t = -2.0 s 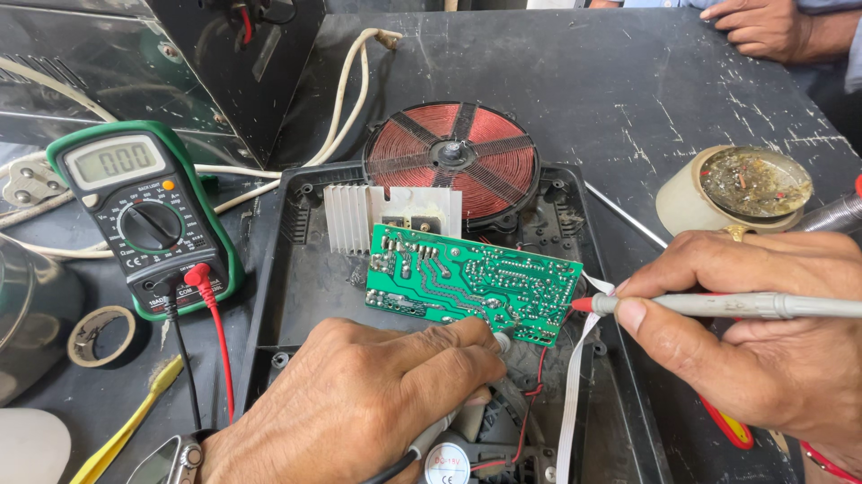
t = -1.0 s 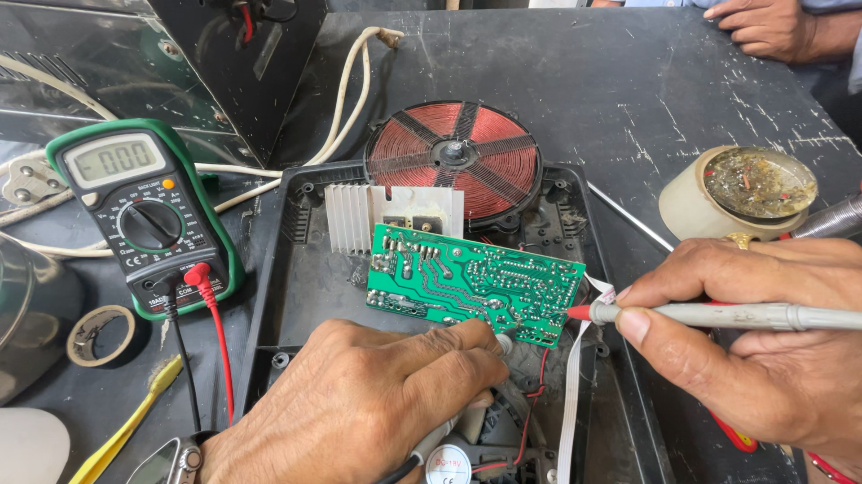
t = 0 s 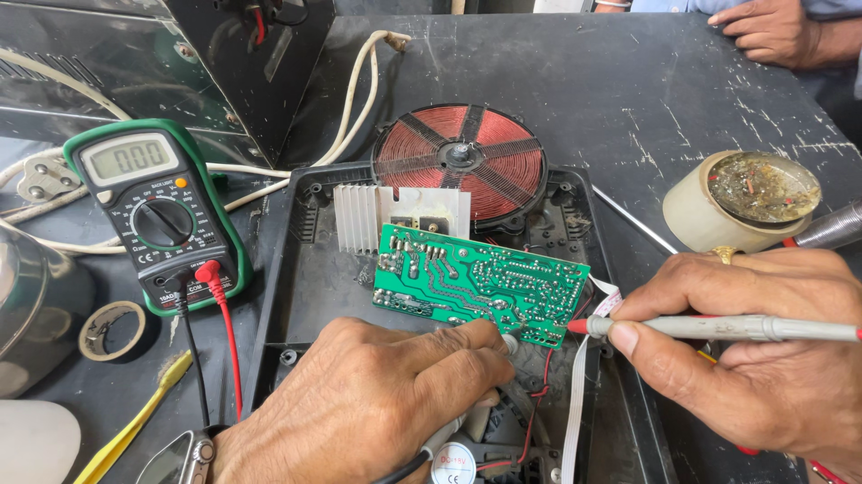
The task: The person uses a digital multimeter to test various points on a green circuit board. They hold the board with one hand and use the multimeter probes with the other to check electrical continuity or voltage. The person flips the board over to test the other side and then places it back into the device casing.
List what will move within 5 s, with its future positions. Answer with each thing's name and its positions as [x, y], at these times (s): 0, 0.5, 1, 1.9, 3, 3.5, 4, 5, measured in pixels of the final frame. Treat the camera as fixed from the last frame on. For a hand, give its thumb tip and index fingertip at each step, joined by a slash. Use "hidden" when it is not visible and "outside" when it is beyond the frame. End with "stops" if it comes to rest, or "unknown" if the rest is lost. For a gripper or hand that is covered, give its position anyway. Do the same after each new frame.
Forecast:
red-tipped multimeter probe: [711, 328] [713, 330] [695, 323] [692, 316] [692, 314] [657, 299] [644, 294] [687, 321]
grey multimeter probe with black lead: [458, 417] [458, 418] [458, 417] [459, 417] [455, 423] [484, 445] [479, 441] [446, 436]
left hand: [443, 424]/[494, 356] [451, 421]/[497, 359] [442, 430]/[495, 358] [442, 431]/[496, 355] [457, 414]/[494, 358] [466, 450]/[513, 383] [464, 444]/[506, 379] [445, 444]/[505, 368]
right hand: [621, 334]/[623, 317] [624, 334]/[623, 321] [618, 335]/[615, 319] [610, 325]/[609, 303] [621, 320]/[616, 306] unknown

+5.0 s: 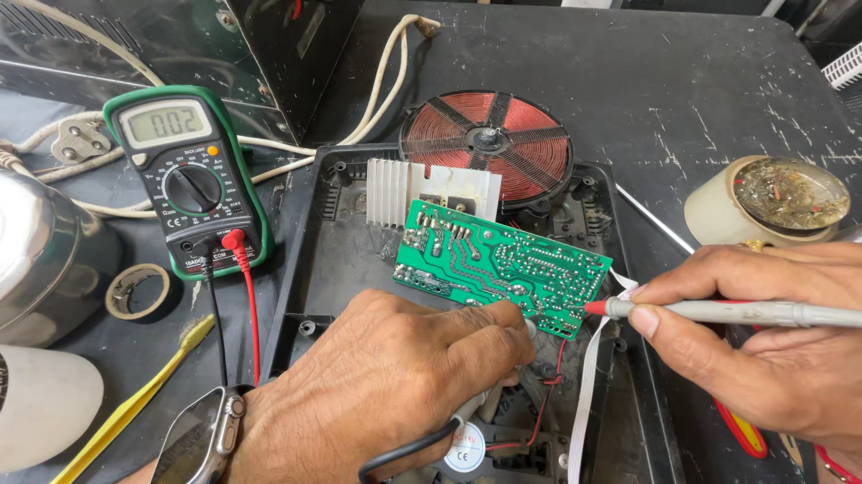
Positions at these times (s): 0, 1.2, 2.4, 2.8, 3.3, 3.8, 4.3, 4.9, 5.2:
red-tipped multimeter probe: [721, 312] hidden [665, 297] [721, 315] [706, 312] [657, 300] [710, 309] [726, 317] [742, 320]
grey multimeter probe with black lead: [474, 402] [513, 417] [515, 413] [493, 406] [495, 410] [524, 412] [488, 407] [491, 402] [486, 409]
left hand: [471, 410]/[538, 340] [488, 424]/[530, 362] [503, 419]/[537, 353] [485, 411]/[528, 353] [498, 411]/[525, 364] [500, 432]/[550, 361] [496, 380]/[519, 352] [483, 406]/[537, 337] [486, 398]/[530, 347]

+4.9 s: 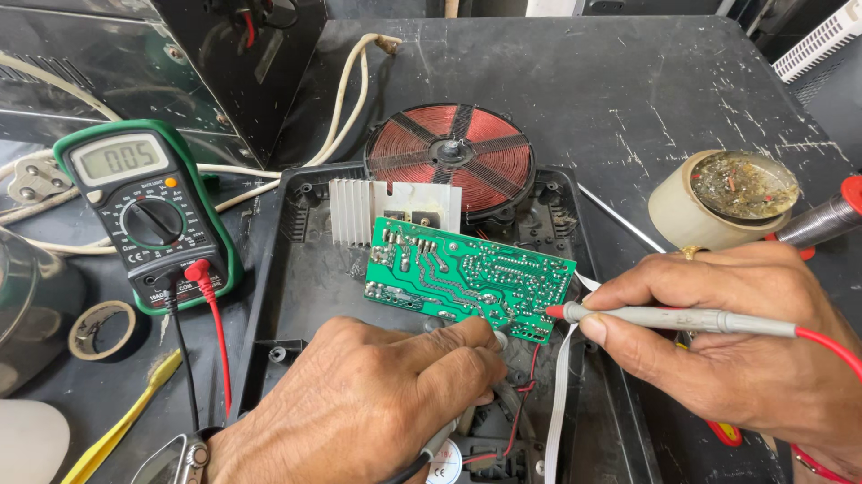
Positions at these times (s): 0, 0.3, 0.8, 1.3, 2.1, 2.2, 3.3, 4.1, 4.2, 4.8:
red-tipped multimeter probe: [673, 319] [690, 319] [691, 311] [706, 314] [727, 300] [731, 296] [657, 280] [703, 303] stops
grey multimeter probe with black lead: [448, 426] [444, 435] [449, 435] [450, 439] [495, 349] [496, 348] hidden [455, 446] stops
left hand: [442, 430]/[490, 356] [444, 421]/[485, 366] [452, 418]/[483, 361] [455, 423]/[486, 362] [451, 431]/[473, 372] [450, 427]/[472, 369] [443, 448]/[482, 390] [445, 422]/[467, 368] [446, 426]/[470, 370] [449, 427]/[470, 376]
right hand: [600, 332]/[594, 307] [612, 326]/[607, 309] [609, 315]/[606, 301] [623, 313]/[623, 301] [636, 301]/[635, 288] [638, 293]/[640, 283] [659, 278]/[660, 268] [637, 301]/[640, 290] [634, 303]/[637, 289] [633, 297]/[631, 284]

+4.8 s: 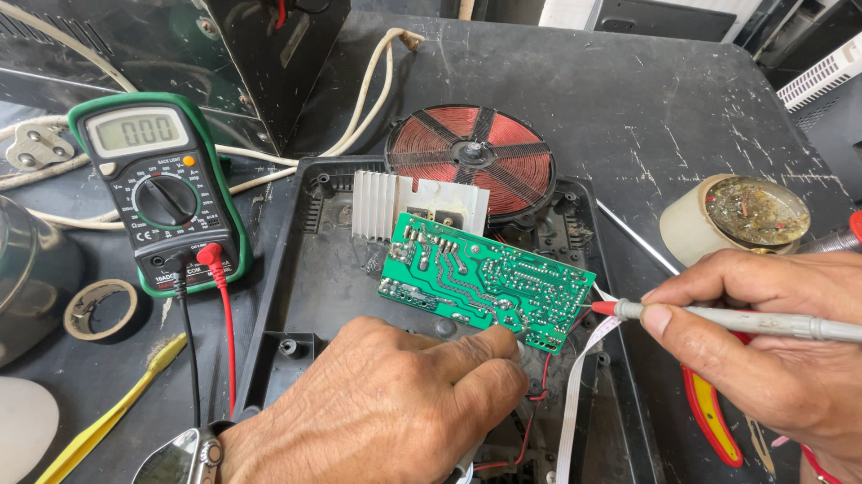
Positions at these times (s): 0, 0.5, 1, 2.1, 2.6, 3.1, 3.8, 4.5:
green circuit board with heat sink: [486, 277] [486, 277] [486, 277] [486, 277] [486, 277] [486, 277] [486, 277] [470, 288]
red-tipped multimeter probe: [727, 320] [650, 313] hidden hidden hidden hidden [719, 473] [719, 473]
grey multimeter probe with black lead: [471, 450] [494, 432] [516, 414] hidden hidden hidden [694, 320] [694, 320]
left hand: [476, 428]/[498, 377] [479, 476]/[509, 407] [482, 447]/[525, 392] outside outside outside [211, 373]/[208, 319] [336, 256]/[365, 193]
right hand: [653, 311]/[651, 298] [654, 326]/[643, 318] [644, 330]/[647, 296] unknown

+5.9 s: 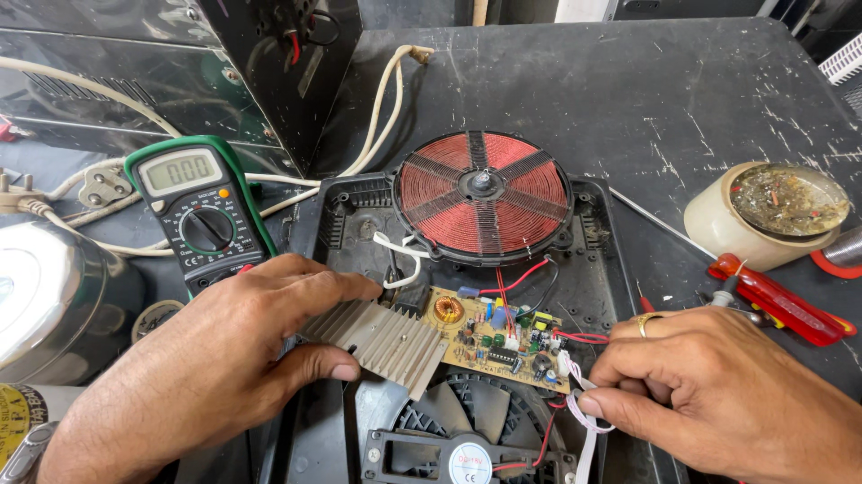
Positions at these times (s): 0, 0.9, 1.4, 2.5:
green circuit board with heat sink: [471, 336] [468, 273] [490, 269] [490, 277]
white ribbon cable: [587, 419] [576, 381] [575, 399] [538, 410]
left hand: [363, 370]/[374, 284] [353, 329]/[360, 256] [342, 306]/[376, 267] [344, 305]/[368, 263]
right hand: [594, 404]/[607, 398] [590, 357]/[612, 356] [586, 400]/[617, 395] [736, 294]/[735, 288]

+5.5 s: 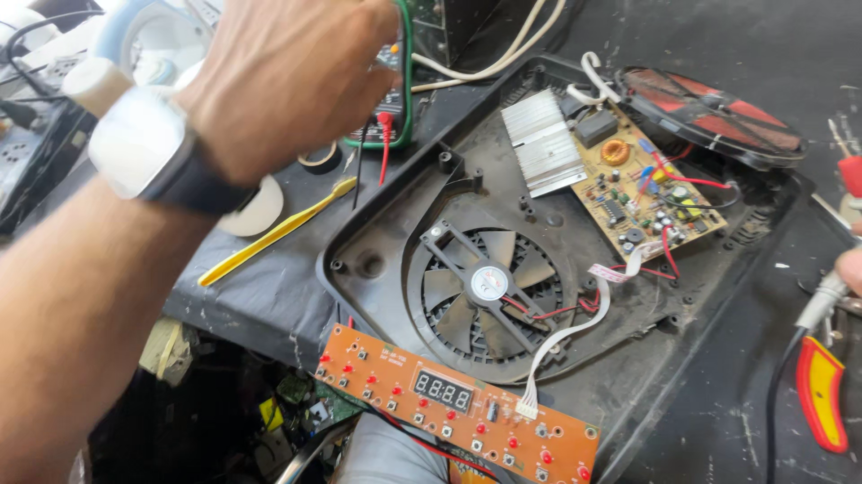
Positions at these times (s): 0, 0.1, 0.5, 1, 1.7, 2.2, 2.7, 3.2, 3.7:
red-tipped multimeter probe: hidden outside [860, 293] [861, 195] [749, 242] outside outside [849, 313] [829, 300]
grey multimeter probe with black lead: hidden [838, 282] [715, 281] [605, 84] [617, 141] [622, 158] [610, 167] [611, 181] [605, 195]
left hand: [365, 82]/[341, 63] [397, 157]/[363, 130] [584, 222]/[658, 132] [669, 121]/[681, 84] [676, 171]/[691, 131] [665, 193]/[683, 153] [640, 201]/[640, 182] [633, 211]/[649, 191] [626, 227]/[654, 201]

